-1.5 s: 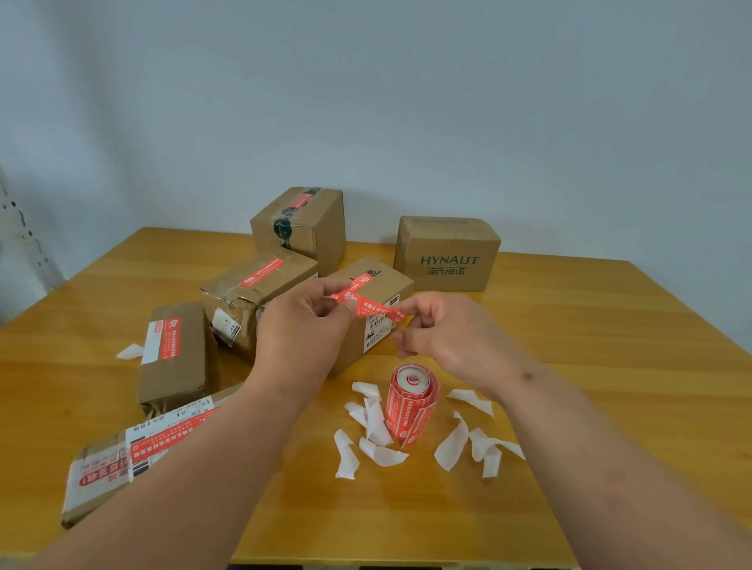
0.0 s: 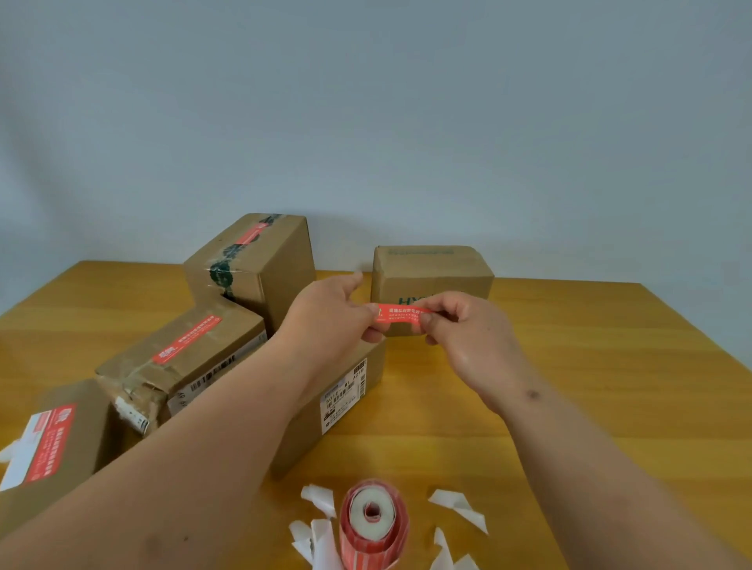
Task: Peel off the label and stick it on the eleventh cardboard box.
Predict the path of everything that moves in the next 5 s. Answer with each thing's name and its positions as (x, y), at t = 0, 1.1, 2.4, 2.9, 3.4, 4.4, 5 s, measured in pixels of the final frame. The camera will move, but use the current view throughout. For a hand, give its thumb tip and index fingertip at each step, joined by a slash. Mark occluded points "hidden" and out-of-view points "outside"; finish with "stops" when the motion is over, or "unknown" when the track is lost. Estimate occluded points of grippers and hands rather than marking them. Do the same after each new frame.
HYNAUT cardboard box: (431, 280) (443, 288) (416, 428) stops
red sticker label: (399, 314) (459, 252) (416, 353) (396, 369) (399, 369) stops
left hand: (379, 304)/(367, 268) (402, 266)/(394, 246) (359, 328)/(374, 338) (371, 353)/(376, 355) (376, 355)/(385, 355) (371, 357)/(366, 344) (401, 360)/(370, 335)
right hand: (422, 310)/(405, 311) (487, 254)/(478, 255) (445, 341)/(448, 351) (422, 352)/(421, 360) (432, 346)/(429, 352) (435, 338)/(451, 285) (401, 364)/(427, 322)

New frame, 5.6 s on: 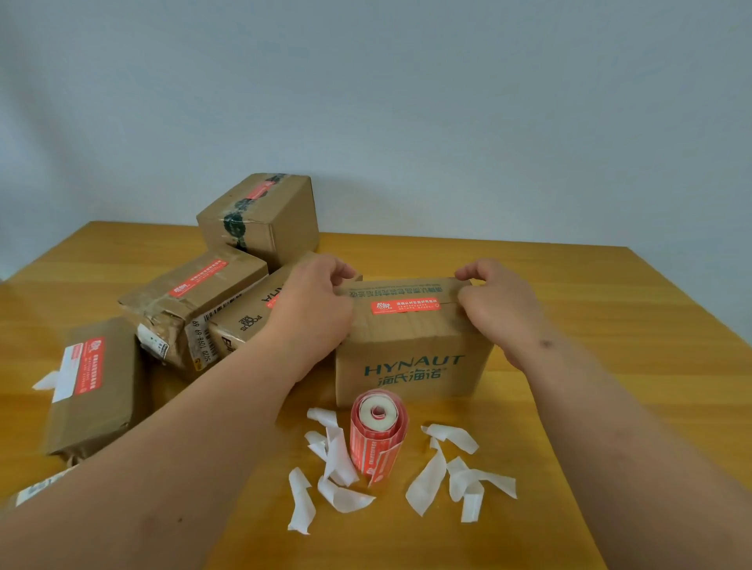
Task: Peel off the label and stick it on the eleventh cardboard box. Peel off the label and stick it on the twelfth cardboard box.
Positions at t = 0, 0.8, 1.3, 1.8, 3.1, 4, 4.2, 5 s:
HYNAUT cardboard box: (412, 342) (425, 324) (428, 315) (401, 341) stops
red sticker label: hidden hidden hidden hidden (363, 485) (353, 489) (345, 484) (342, 466)
left hand: (345, 294)/(355, 269) (343, 244)/(330, 265) (362, 253)/(346, 276) (343, 291)/(333, 269) (377, 454)/(376, 467) (366, 441)/(369, 475) (360, 436)/(364, 472) (368, 428)/(367, 464)
right hand: (466, 287)/(453, 269) (458, 311)/(458, 270) (455, 251)/(485, 263) (444, 291)/(456, 263) (382, 447)/(379, 438) (369, 460)/(373, 461) (366, 460)/(369, 463) (351, 457)/(355, 441)

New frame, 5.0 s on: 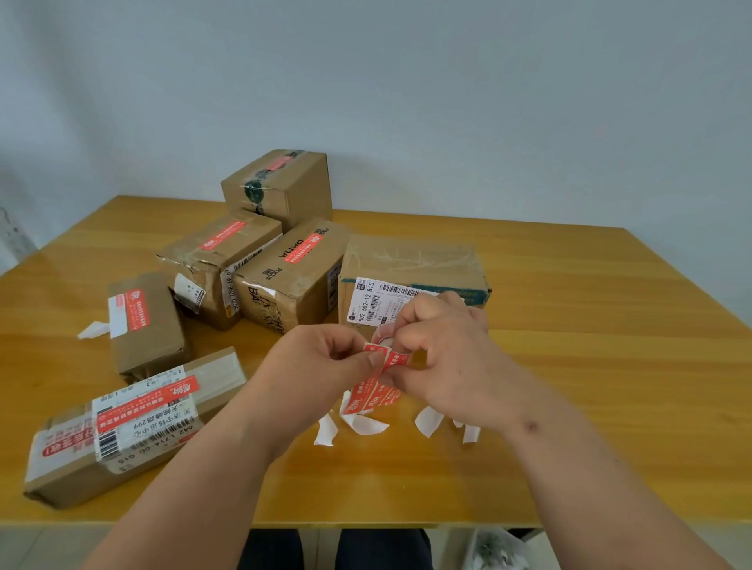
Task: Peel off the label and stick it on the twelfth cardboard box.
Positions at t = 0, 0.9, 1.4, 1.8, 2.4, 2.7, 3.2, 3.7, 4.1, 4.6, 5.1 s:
red sticker label: (364, 378) (368, 367) (369, 359) (370, 357) (373, 349) (362, 346) (346, 323) (367, 326) (373, 319) (391, 301) (386, 309)
left hand: (387, 346)/(386, 374) (383, 344)/(385, 362) (376, 330)/(384, 348) (382, 340)/(380, 359) (388, 347)/(380, 360) (371, 333)/(373, 348) (352, 319)/(358, 324) (376, 320)/(357, 325) (377, 313)/(354, 330) (345, 321)/(364, 320) (361, 350)/(377, 369)
right hand: (372, 373)/(375, 363) (368, 370)/(373, 351) (362, 372)/(386, 347) (361, 368)/(366, 353) (363, 372)/(371, 357) (374, 376)/(381, 369) (378, 383)/(384, 368) (377, 336)/(380, 354) (378, 330)/(381, 351) (394, 318)/(400, 339) (393, 321)/(400, 344)

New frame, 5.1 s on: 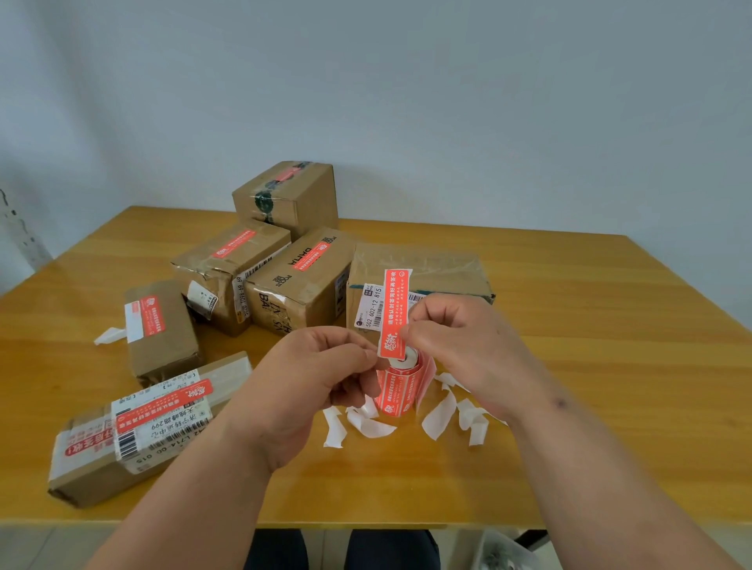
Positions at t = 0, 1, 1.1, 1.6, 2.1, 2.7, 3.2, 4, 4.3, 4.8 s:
red sticker label: (395, 314) (354, 320) (353, 320) (430, 275) (381, 315) (355, 303) (360, 306) (408, 235) (412, 243) (409, 236)
white backing paper strip: hidden hidden hidden (323, 349) (332, 400) stops
left hand: (371, 353)/(387, 371) (375, 330)/(383, 350) (377, 330)/(383, 348) (308, 359)/(299, 383) (351, 352)/(348, 354) (350, 304)/(349, 296) (341, 288)/(327, 254) (377, 218)/(382, 222) (396, 229)/(384, 213) (384, 227)/(389, 230)
right hand: (401, 325)/(408, 347) (381, 332)/(376, 350) (383, 329)/(378, 351) (465, 293)/(466, 313) (423, 309)/(421, 334) (372, 309)/(367, 306) (376, 317)/(366, 324) (432, 229)/(434, 237) (427, 236)/(431, 239) (427, 229)/(429, 233)

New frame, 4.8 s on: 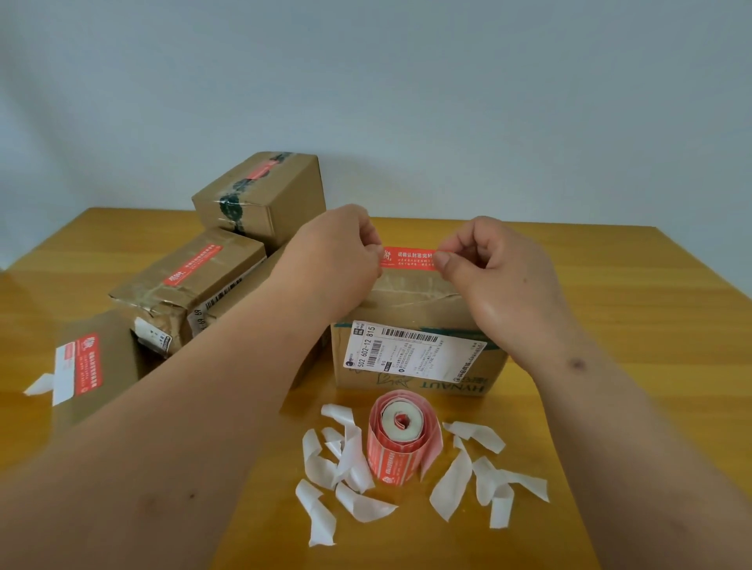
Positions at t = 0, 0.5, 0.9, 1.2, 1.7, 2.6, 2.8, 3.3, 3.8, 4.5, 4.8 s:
HYNAUT cardboard box: (419, 328) (419, 328) (419, 328) (419, 328) (419, 328) (419, 328) (419, 328) (415, 327) (427, 292) (413, 252) (438, 235)
red sticker label: (409, 257) (412, 262) (415, 287) (413, 289) (416, 293) (413, 292) (413, 292) (409, 291) (427, 256) (405, 218) (432, 201)
cardboard box with black lettering: (259, 313) (259, 313) (259, 313) (259, 313) (259, 313) (259, 313) (259, 313) (259, 313) (259, 313) (292, 295) (333, 248)
left hand: (377, 244)/(384, 250) (378, 256)/(383, 250) (377, 264)/(383, 241) (378, 265)/(384, 234) (381, 268)/(383, 225) (375, 279)/(360, 230) (375, 276)/(356, 232) (383, 298)/(350, 257) (398, 270)/(374, 252) (331, 312)/(310, 276) (337, 277)/(337, 223)
right hand: (433, 250)/(436, 257) (443, 250)/(440, 254) (447, 276)/(444, 253) (443, 274)/(440, 261) (446, 279)/(452, 251) (449, 280)/(445, 256) (445, 280)/(442, 260) (424, 332)/(443, 266) (449, 296)/(468, 260) (375, 309)/(390, 256) (381, 278)/(383, 241)

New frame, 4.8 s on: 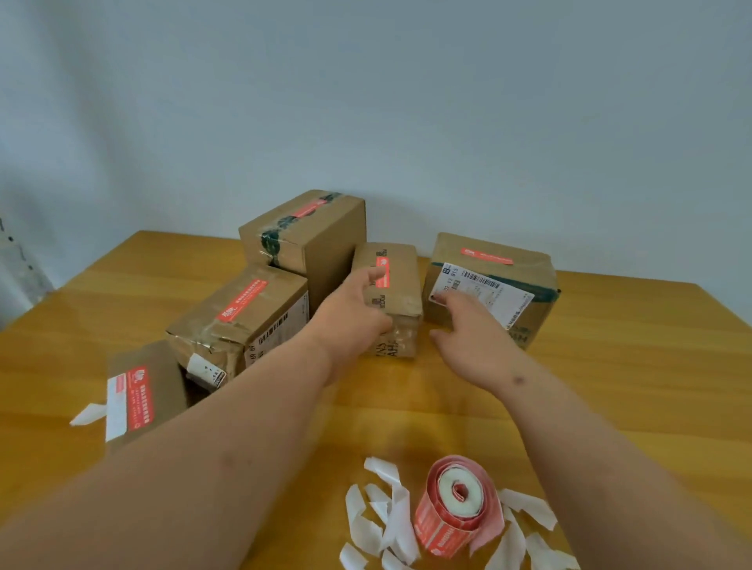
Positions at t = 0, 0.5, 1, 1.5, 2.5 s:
worn taped cardboard box: (240, 323) (239, 343) (195, 404) stops
small cardboard box with red and white label: (145, 397) (145, 397) (155, 425) (166, 495) (365, 467)
long cardboard box with shipping labels: (93, 540) (93, 540) outside (342, 446) (430, 441)
left hand: (388, 325)/(389, 270) (187, 324)/(179, 314) (163, 478)/(167, 428) (189, 560)/(168, 501) (379, 547)/(384, 455)
right hand: (429, 327)/(430, 289) (161, 546)/(184, 434) outside/(211, 540) (277, 447)/(347, 377) (416, 479)/(412, 430)

